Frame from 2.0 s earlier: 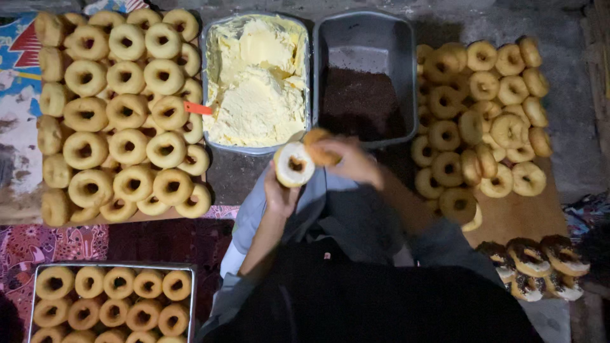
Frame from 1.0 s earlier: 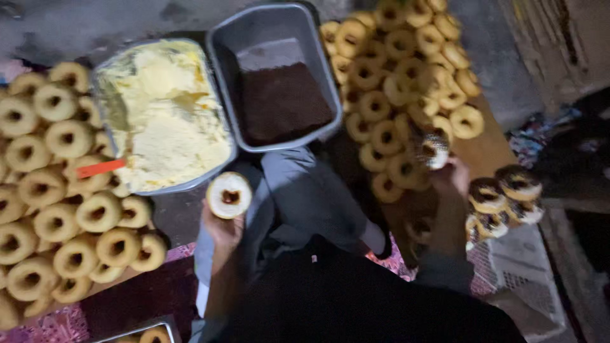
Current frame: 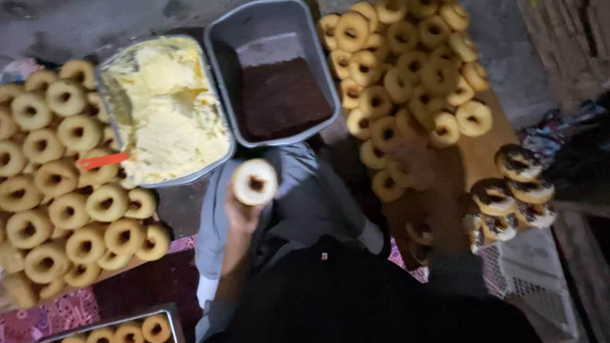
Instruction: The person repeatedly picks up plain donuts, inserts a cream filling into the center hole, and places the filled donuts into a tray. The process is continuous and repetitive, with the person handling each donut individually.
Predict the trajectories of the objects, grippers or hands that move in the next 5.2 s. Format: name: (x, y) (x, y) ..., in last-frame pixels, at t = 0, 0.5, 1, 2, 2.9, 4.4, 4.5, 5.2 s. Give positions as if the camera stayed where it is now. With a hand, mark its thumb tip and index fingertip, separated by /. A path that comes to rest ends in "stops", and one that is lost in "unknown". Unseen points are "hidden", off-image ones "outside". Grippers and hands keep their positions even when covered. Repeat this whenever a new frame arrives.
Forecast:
pale ring donut: (255, 182) (285, 100) (279, 115) (509, 142) (502, 142) stops
orange-brown ring donut: (416, 118) (416, 118) (416, 118) (416, 118) (416, 118) (412, 108) (412, 106) (257, 170)
pale yellow ring donut: (443, 130) (443, 130) (443, 130) (443, 130) (443, 130) (449, 121) (451, 124) (206, 191)
left hand: (231, 183)/(248, 172) (213, 189)/(227, 178) (208, 190)/(223, 178) (212, 181)/(233, 169) (215, 179)/(235, 167) (219, 182)/(237, 170) (227, 181)/(240, 168) (193, 193)/(192, 181)
right hand: (398, 154)/(397, 142) (291, 94)/(287, 89) (274, 116)/(273, 112) (538, 135)/(543, 133) (497, 177)/(538, 147) (425, 100)/(418, 96) (428, 94)/(424, 88) (255, 181)/(239, 155)

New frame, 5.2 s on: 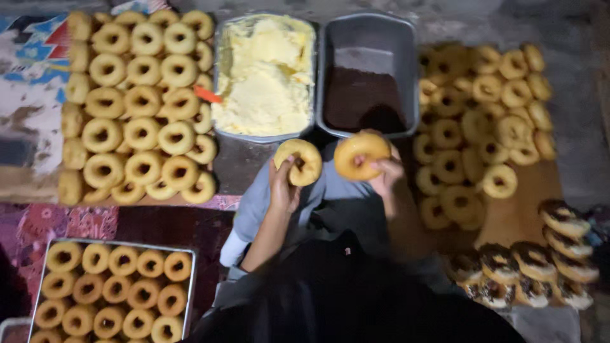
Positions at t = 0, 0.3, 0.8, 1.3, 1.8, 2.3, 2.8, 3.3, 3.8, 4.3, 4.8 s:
orange-brown ring donut: (361, 156) (313, 160) (256, 103) (265, 110) (260, 128) (267, 153) (280, 159) (291, 155) (352, 115) (418, 157) (530, 234)
pale yellow ring donut: (297, 162) (272, 171) (239, 164) (242, 161) (249, 164) (251, 157) (255, 155) (268, 152) (304, 176) stops
left hand: (291, 159)/(289, 150) (249, 160)/(262, 153) (211, 165)/(232, 154) (212, 161)/(233, 148) (220, 159)/(241, 148) (233, 148)/(258, 140) (247, 159)/(256, 142) (249, 149)/(269, 138) (284, 167)/(303, 163) stops
right hand: (357, 165)/(347, 139) (317, 156)/(306, 135) (254, 121)/(243, 109) (258, 126)/(248, 114) (252, 149)/(242, 130) (278, 175)/(264, 158) (279, 173)/(284, 149) (298, 179)/(289, 158) (350, 121)/(350, 108) (446, 162)/(440, 153) (564, 241)/(564, 228)

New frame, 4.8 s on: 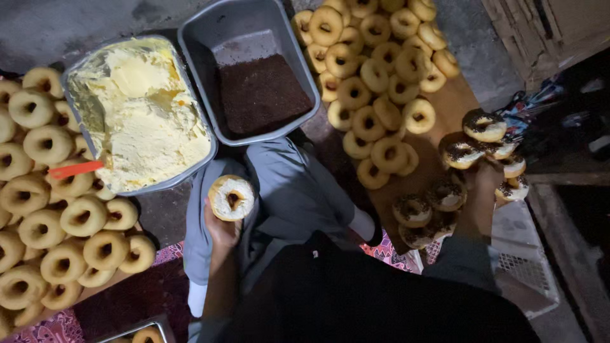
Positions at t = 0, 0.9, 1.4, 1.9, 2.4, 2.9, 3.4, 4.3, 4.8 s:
pale yellow ring donut: (232, 198) (255, 120) (258, 113) (381, 132) (452, 132) stops
left hand: (204, 200)/(223, 186) (199, 194)/(213, 184) (193, 195)/(208, 184) (196, 189)/(212, 177) (204, 187)/(224, 175) stops
right hand: (487, 150)/(483, 138) (260, 106)/(254, 105) (254, 111)/(251, 105) (391, 139)/(388, 123) (468, 123)/(470, 119) (467, 155)/(496, 130) (446, 160)/(485, 132) (388, 148)/(410, 128) (399, 141)/(409, 131)

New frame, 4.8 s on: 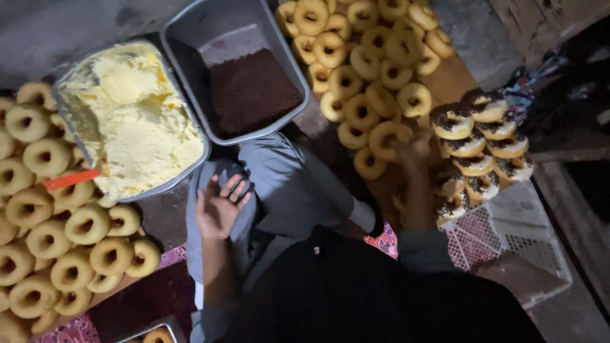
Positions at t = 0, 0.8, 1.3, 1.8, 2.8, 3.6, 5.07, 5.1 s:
golden ring donut: (389, 140) (183, 209) (125, 185) (130, 203) (196, 223) (176, 224) (341, 129) (357, 131)
golden ring donut: hidden (191, 207) (160, 213) (160, 217) (192, 214) (183, 208) (221, 192) (221, 191)
left hand: (198, 191)/(216, 177) (148, 227)/(155, 211) (111, 242)/(128, 216) (114, 239)/(130, 212) (169, 256)/(164, 227) (147, 226)/(171, 202) (189, 196)/(211, 181) (188, 195)/(210, 181)
right hand: (395, 133)/(406, 122) (191, 232)/(176, 209) (129, 203)/(116, 192) (144, 217)/(124, 209) (197, 211)/(189, 210) (193, 244)/(170, 235) (364, 128)/(357, 119) (378, 133)/(370, 123)

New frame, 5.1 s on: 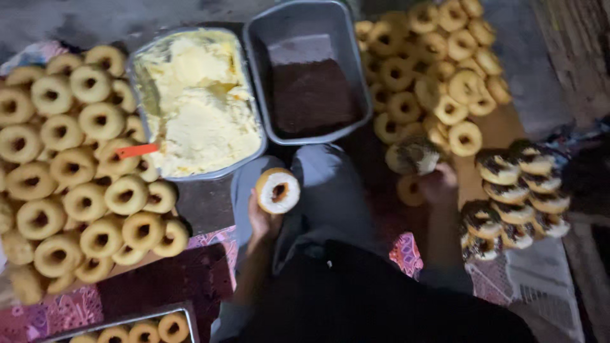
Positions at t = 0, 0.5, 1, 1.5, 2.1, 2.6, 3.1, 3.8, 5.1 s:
golden ring donut: (417, 156) (485, 195) (475, 201) stops
golden ring donut: (277, 191) (282, 188) (318, 202) (306, 116) (361, 137) (467, 177) stops
golden ring donut: (411, 190) (411, 190) (411, 190) (411, 190) (411, 190) (411, 190) (411, 190) (411, 190) (318, 180)
orange-brown ring donut: (437, 132) (437, 132) (437, 132) (437, 132) (437, 132) (437, 132) (437, 132) (437, 132) (282, 174)
left hand: (250, 190)/(272, 180) (256, 186)/(277, 174) (295, 183)/(316, 183) (254, 183)/(269, 172) (251, 182)/(267, 171) (248, 179)/(267, 168) (254, 180)/(273, 170) (254, 180)/(273, 170) (271, 189)/(284, 173)
right hand: (438, 162)/(431, 151) (497, 200)/(500, 191) (373, 185)/(363, 173) (303, 110)/(306, 99) (382, 130)/(370, 126) (473, 186)/(482, 173) (484, 178)/(496, 168) (449, 180)/(474, 175) (322, 171)/(325, 153)

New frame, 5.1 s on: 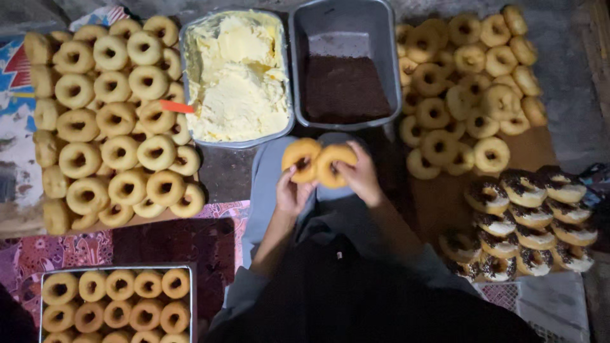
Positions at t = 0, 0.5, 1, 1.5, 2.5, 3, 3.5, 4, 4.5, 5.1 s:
golden ring donut: (335, 166) (245, 135) (219, 150) (226, 136) (270, 152) (302, 119) (333, 97) (425, 185) (463, 221) (457, 225)
orange-brown ring donut: (302, 160) (247, 167) (239, 173) (249, 169) (277, 155) (268, 160) (306, 180) (293, 178) (290, 179) (327, 178)
left hand: (289, 165)/(304, 152) (212, 173)/(230, 159) (200, 175)/(218, 161) (208, 170)/(227, 158) (247, 159)/(264, 151) (235, 160)/(253, 148) (273, 170)/(291, 163) (269, 170)/(288, 163) (272, 168)/(291, 165) (300, 162)/(316, 165)
right hand: (341, 159)/(347, 142) (250, 155)/(239, 144) (229, 157)/(216, 152) (235, 159)/(222, 151) (277, 167)/(277, 146) (314, 133)/(307, 113) (332, 104)/(330, 95) (449, 194)/(443, 177) (477, 231)/(484, 223) (351, 157)/(342, 155)

